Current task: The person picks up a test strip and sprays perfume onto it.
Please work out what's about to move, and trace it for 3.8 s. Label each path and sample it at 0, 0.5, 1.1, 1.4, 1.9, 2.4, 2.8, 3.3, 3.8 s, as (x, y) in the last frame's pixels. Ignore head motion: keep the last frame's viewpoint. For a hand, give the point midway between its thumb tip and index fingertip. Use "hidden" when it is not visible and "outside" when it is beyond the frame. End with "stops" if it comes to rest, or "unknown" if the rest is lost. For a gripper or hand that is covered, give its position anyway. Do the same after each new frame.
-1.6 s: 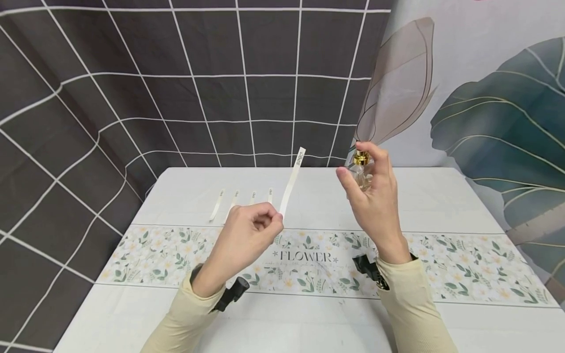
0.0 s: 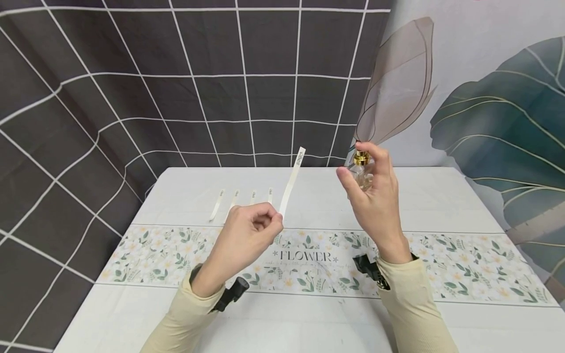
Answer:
white paper test strip: (292, 180) (292, 181) (285, 175) (277, 166) (280, 169) (286, 183) (288, 192) (288, 201) hidden
glass perfume bottle with gold sprayer: (361, 171) (359, 173) (360, 170) (357, 172) (355, 176) (347, 187) (343, 196) (340, 203) hidden
left hand: (282, 227) (282, 228) (280, 216) (279, 204) (281, 201) (288, 207) (290, 212) (291, 219) unknown
right hand: (352, 157) (351, 158) (356, 154) (357, 158) (356, 166) (347, 179) (342, 189) (338, 198) unknown

